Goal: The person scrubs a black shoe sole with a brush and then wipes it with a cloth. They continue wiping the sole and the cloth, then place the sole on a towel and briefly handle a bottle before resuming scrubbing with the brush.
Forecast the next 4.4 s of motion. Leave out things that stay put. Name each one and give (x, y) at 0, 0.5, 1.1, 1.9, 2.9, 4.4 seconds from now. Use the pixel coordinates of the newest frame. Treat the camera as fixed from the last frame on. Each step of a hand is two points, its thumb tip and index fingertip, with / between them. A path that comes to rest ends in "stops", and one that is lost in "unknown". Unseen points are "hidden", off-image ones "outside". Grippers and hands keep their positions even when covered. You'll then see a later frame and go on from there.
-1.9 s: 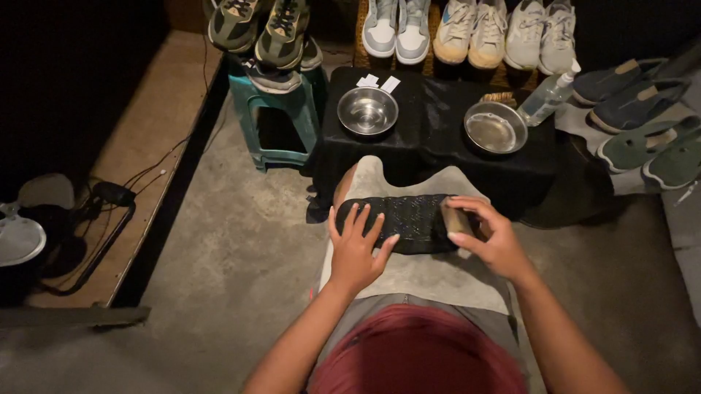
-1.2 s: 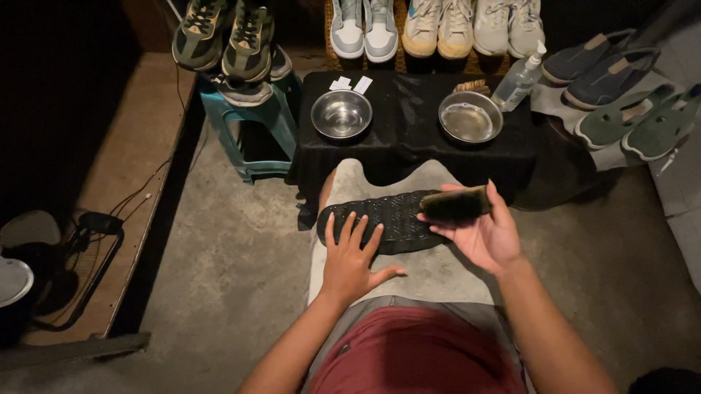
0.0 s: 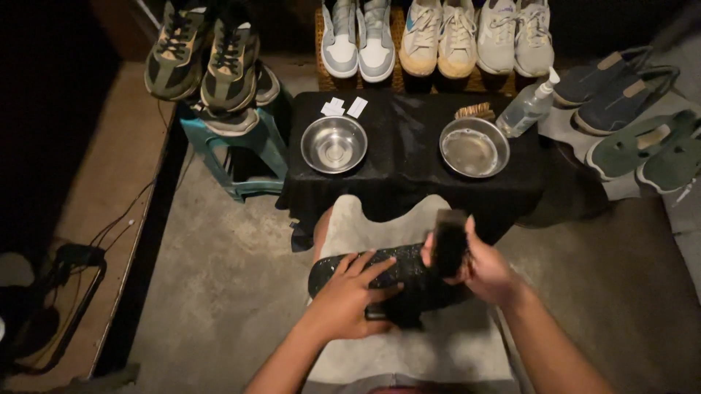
black slide sandal: (389, 281) (388, 273) (388, 263) (386, 258) (396, 278) (397, 266)
dark wooden shoe brush: (449, 243) (425, 202) (386, 133) (374, 126) (373, 136) (373, 136)
grey cloth towel: (405, 334) (405, 334) (405, 334) (405, 334) (405, 334) (427, 293)
left hand: (395, 327)/(400, 294) (404, 255)/(403, 202) (411, 245)/(397, 190) (408, 250)/(393, 208) (404, 268)/(411, 230) (416, 246)/(405, 214)
right hand: (471, 218)/(426, 246) (440, 206)/(429, 217) (386, 141)/(394, 138) (374, 145)/(390, 129) (443, 274)/(424, 249) (468, 228)/(461, 214)

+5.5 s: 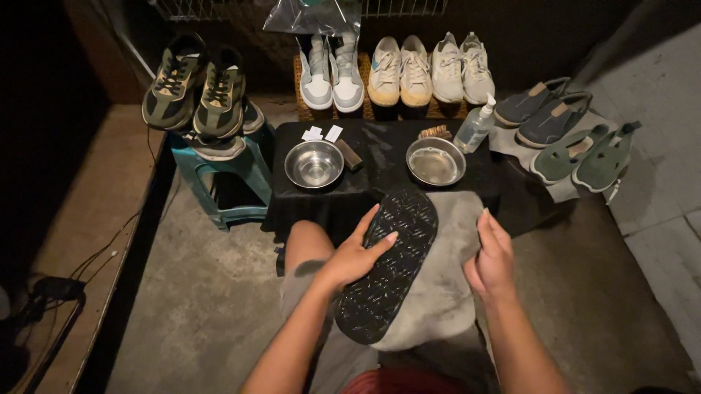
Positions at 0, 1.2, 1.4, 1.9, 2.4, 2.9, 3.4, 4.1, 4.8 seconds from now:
black slide sandal: (387, 266) (405, 235) (407, 231) (414, 217) (400, 197) (410, 226) (411, 225) (431, 243) (424, 251)
grey cloth towel: (436, 274) (408, 170) (413, 165) (429, 159) (426, 203) (420, 204) (419, 208) (458, 196) (440, 168)
left hand: (404, 238)/(383, 204) (381, 202)/(395, 188) (412, 214)/(384, 169) (423, 234)/(419, 197) (397, 221)/(385, 193) (417, 240)/(399, 214) (408, 242)/(401, 229) (430, 261)/(424, 256) (412, 279)/(407, 280)
right hand: (484, 212)/(468, 205) (387, 201)/(386, 169) (401, 181)/(402, 148) (426, 160)/(426, 140) (401, 223)/(403, 203) (395, 217)/(389, 202) (401, 220)/(392, 201) (434, 204)/(431, 182) (439, 172)/(422, 171)

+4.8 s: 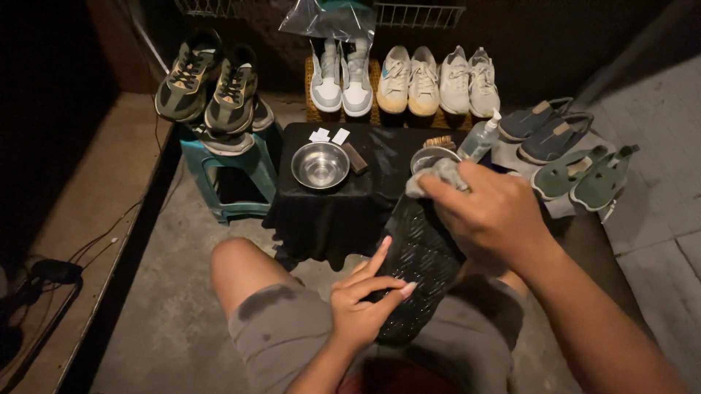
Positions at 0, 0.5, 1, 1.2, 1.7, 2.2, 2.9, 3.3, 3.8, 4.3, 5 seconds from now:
black slide sandal: (423, 258) (426, 251) (422, 244) (418, 244) (408, 242) (392, 232) (400, 244) (398, 239) (398, 237) (385, 201) (402, 218)
grey cloth towel: (442, 181) (467, 210) (474, 240) (469, 236) (447, 213) (443, 256) (455, 235) (453, 231) (450, 241) (421, 273) (430, 217)
left hand: (409, 284)/(405, 285) (410, 288)/(403, 290) (395, 290)/(393, 276) (426, 303)/(413, 254) (413, 285)/(397, 252) (392, 275)/(370, 245) (401, 289)/(382, 273) (399, 286)/(381, 272) (397, 280)/(379, 263) (386, 224)/(368, 196) (398, 230)/(394, 211)
right hand: (442, 185)/(426, 182) (459, 220)/(449, 197) (471, 243)/(466, 219) (459, 246)/(456, 221) (440, 219)/(420, 199) (438, 256)/(433, 224) (458, 209)/(449, 174) (444, 220)/(455, 188) (443, 225)/(455, 204) (410, 257)/(411, 232) (431, 183)/(432, 156)

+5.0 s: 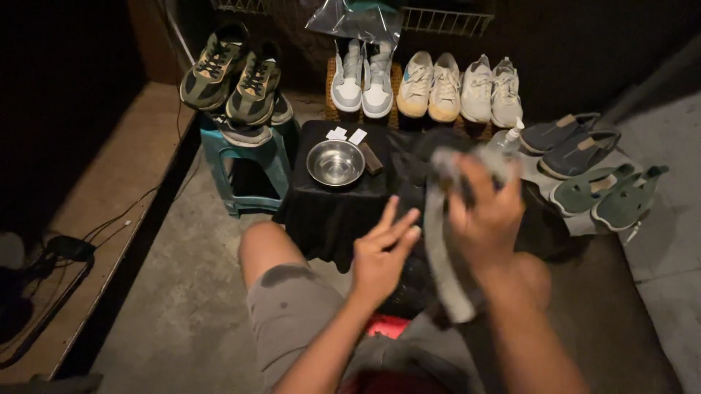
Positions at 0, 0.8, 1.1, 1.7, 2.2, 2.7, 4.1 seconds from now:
black slide sandal: (422, 219) (411, 218) (417, 187) (424, 188) (402, 195) (413, 230) (431, 214)
grey cloth towel: (451, 219) (442, 207) (410, 215) (415, 222) (435, 227) (497, 226) (462, 161)
left hand: (417, 231)/(414, 211) (405, 225)/(400, 201) (386, 214)/(380, 196) (375, 244)/(370, 196) (443, 255)/(413, 176) (397, 259)/(445, 180) (427, 253)/(411, 210)
right hand: (455, 184)/(459, 156) (434, 161)/(429, 137) (390, 226)/(384, 211) (394, 233)/(402, 214) (410, 264)/(408, 230) (443, 278)/(431, 252) (474, 187)/(469, 186)

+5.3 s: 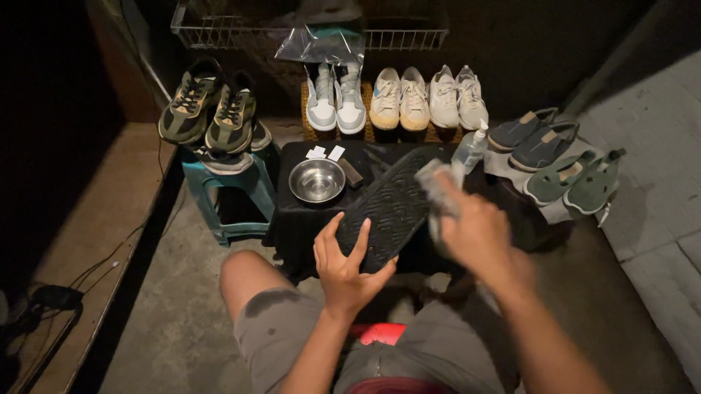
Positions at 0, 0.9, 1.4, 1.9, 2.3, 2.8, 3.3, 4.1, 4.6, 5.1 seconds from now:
black slide sandal: (394, 206) (390, 194) (390, 187) (399, 188) (400, 186) (416, 216) (419, 226) (425, 228) (428, 210) (415, 221)
grey cloth towel: (441, 195) (415, 221) (413, 228) (427, 218) (426, 216) (454, 170) (466, 176) (428, 208) (431, 232) (467, 189)
left hand: (391, 254)/(368, 221) (394, 245)/(360, 214) (389, 239)/(355, 204) (392, 243)/(362, 199) (395, 242)/(367, 200) (407, 263)/(382, 221) (408, 270)/(384, 234) (414, 267)/(387, 228) (417, 267)/(385, 227) (405, 265)/(376, 231)
right hand: (448, 222)/(438, 180) (414, 249)/(415, 200) (414, 263)/(409, 212) (440, 245)/(416, 210) (444, 255)/(426, 203) (470, 192)/(466, 171) (475, 196)/(467, 159) (437, 235)/(415, 203) (426, 266)/(412, 227) (471, 225)/(466, 190)

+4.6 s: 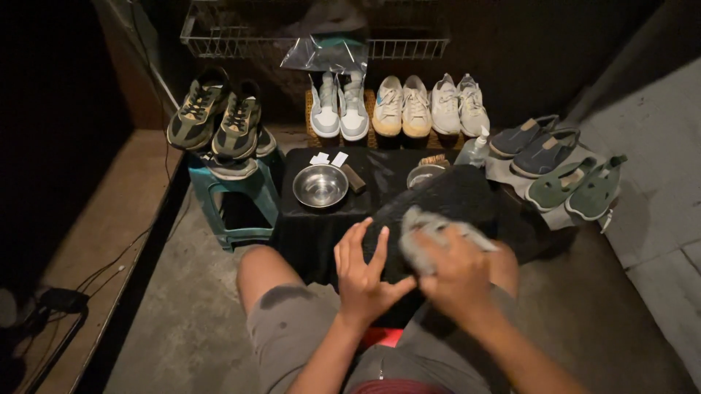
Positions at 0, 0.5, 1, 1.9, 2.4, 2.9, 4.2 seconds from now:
black slide sandal: (429, 213) (417, 224) (420, 225) (427, 235) (421, 231) (414, 234) (443, 240)
grey cloth towel: (433, 235) (468, 194) (484, 175) (430, 222) (494, 209) (514, 221) (563, 243)
left hand: (418, 270)/(387, 230) (407, 268)/(378, 234) (408, 275)/(376, 237) (419, 273)/(385, 236) (414, 280)/(377, 238) (398, 287)/(371, 248) (372, 258)/(361, 236)
right hand: (428, 270)/(414, 231) (472, 229)/(467, 194) (496, 192)/(499, 161) (427, 260)/(408, 223) (478, 219)/(498, 202) (500, 223)/(526, 207) (541, 235)/(567, 223)

